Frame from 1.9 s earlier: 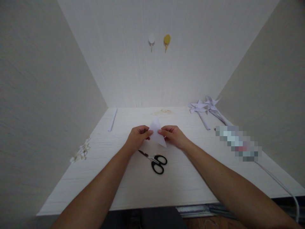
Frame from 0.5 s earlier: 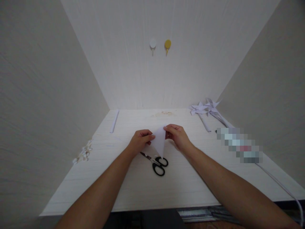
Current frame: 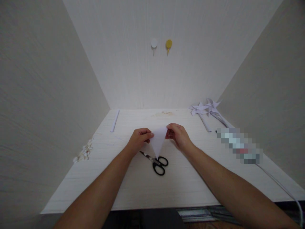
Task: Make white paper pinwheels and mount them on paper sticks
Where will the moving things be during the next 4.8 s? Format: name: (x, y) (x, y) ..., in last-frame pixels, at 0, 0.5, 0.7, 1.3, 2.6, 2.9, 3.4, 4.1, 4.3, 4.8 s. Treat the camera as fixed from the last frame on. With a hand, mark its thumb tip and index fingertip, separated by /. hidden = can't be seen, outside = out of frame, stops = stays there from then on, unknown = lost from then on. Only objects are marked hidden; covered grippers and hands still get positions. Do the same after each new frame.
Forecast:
white square paper: (158, 139) (156, 133) (154, 130) (152, 126) (155, 133) (156, 131) (154, 130) (157, 135) stops
left hand: (154, 135)/(152, 137) (152, 130)/(149, 134) (150, 128)/(147, 133) (147, 124)/(144, 131) (151, 129)/(147, 133) (147, 129)/(147, 129) (152, 132)/(150, 135) (152, 129)/(150, 133) (155, 133)/(154, 135) (156, 134)/(155, 136)
right hand: (166, 127)/(168, 131) (160, 130)/(163, 136) (156, 136)/(159, 140) (153, 139)/(157, 142) (157, 132)/(160, 138) (160, 129)/(161, 135) (162, 124)/(157, 130) (157, 136)/(156, 133) stops

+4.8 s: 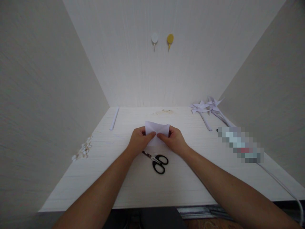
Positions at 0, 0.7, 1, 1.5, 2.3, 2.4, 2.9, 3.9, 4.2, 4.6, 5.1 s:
white square paper: (157, 132) (153, 133) (153, 133) (154, 129) (155, 131) (155, 131) (144, 123) (143, 123) (142, 122) (137, 118) (137, 117)
black-handled scissors: (155, 160) (155, 160) (155, 160) (155, 160) (155, 160) (155, 160) (155, 160) (155, 157) (154, 155) (155, 150) (157, 139)
left hand: (156, 133)/(155, 134) (156, 130)/(153, 132) (156, 130)/(153, 131) (150, 127)/(147, 124) (151, 133)/(151, 133) (151, 133)/(151, 134) (140, 125)/(139, 130) (139, 124)/(138, 130) (138, 124)/(137, 130) (133, 121)/(133, 127) (133, 121)/(133, 126)
right hand: (158, 134)/(158, 132) (159, 137)/(153, 131) (160, 133)/(155, 130) (162, 129)/(162, 130) (161, 128)/(162, 129) (161, 127)/(162, 129) (156, 145)/(162, 145) (161, 161)/(161, 157) (160, 159)/(160, 155) (159, 155)/(159, 153) (160, 145)/(166, 141)

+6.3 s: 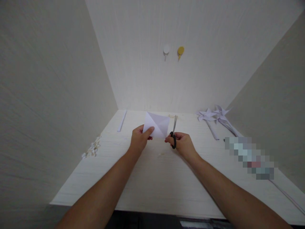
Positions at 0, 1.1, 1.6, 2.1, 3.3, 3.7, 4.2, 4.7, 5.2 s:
white square paper: (156, 125) (155, 126) (155, 126) (155, 125) (144, 117) (143, 117) (144, 118) stops
black-handled scissors: (173, 134) (175, 132) (175, 133) (174, 133) (167, 140) (166, 140) (165, 141) stops
left hand: (154, 128)/(153, 130) (156, 130)/(154, 131) (156, 130)/(154, 131) (155, 128)/(153, 130) (144, 121)/(142, 124) (143, 121)/(140, 123) (144, 121)/(142, 124) (145, 122)/(143, 126) (145, 123)/(144, 126)
right hand: (164, 138)/(166, 140) (167, 136)/(167, 138) (167, 137)/(167, 140) (166, 138)/(165, 141) (161, 147)/(168, 147) (162, 146)/(172, 148) (159, 147)/(170, 150) stops

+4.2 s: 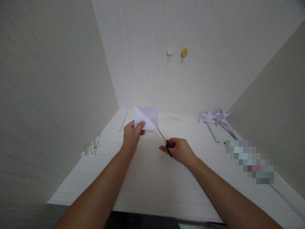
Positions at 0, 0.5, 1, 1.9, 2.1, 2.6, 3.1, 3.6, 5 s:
white square paper: (146, 118) (147, 119) (148, 119) (149, 120) (148, 119) (146, 120) (150, 117) (150, 117) (152, 120)
left hand: (146, 121)/(143, 124) (146, 122)/(145, 126) (147, 123)/(146, 126) (150, 123)/(146, 123) (150, 122)/(147, 123) (152, 126)/(151, 132) (153, 127)/(150, 136) (153, 127)/(151, 137) (155, 129)/(152, 139)
right hand: (160, 147)/(170, 151) (159, 148)/(171, 151) (159, 148)/(170, 152) (158, 149)/(169, 152) (157, 149)/(169, 153) (155, 150)/(166, 155) stops

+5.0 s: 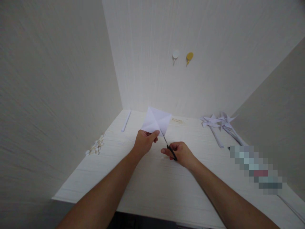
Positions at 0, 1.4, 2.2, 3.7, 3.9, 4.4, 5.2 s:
white square paper: (157, 122) (159, 124) (160, 125) (149, 121) (151, 122) (164, 133) (166, 130)
black-handled scissors: (167, 145) (168, 145) (168, 144) (170, 144) (178, 134) (182, 134) (183, 134)
left hand: (159, 131)/(156, 140) (161, 134)/(157, 142) (162, 135)/(158, 143) (152, 129)/(151, 130) (152, 132)/(151, 129) (156, 135)/(156, 133) (165, 138)/(163, 139)
right hand: (158, 150)/(170, 156) (158, 149)/(170, 156) (158, 149)/(171, 155) (161, 151)/(168, 152) (167, 141)/(171, 138) (171, 135)/(174, 141) (172, 135)/(175, 141)

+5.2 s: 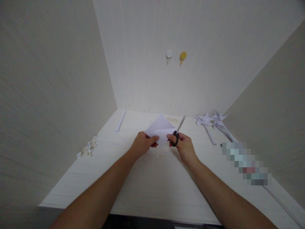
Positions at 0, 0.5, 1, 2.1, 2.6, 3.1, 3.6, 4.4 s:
white square paper: (160, 129) (147, 119) (149, 119) (149, 121) (151, 121) (153, 123) stops
black-handled scissors: (177, 133) (163, 143) stops
left hand: (160, 137)/(157, 139) (149, 127)/(148, 130) (152, 129)/(151, 131) (153, 129)/(151, 133) (153, 130)/(152, 133) (156, 132)/(154, 135) stops
right hand: (167, 134)/(169, 140) (155, 150)/(162, 154) stops

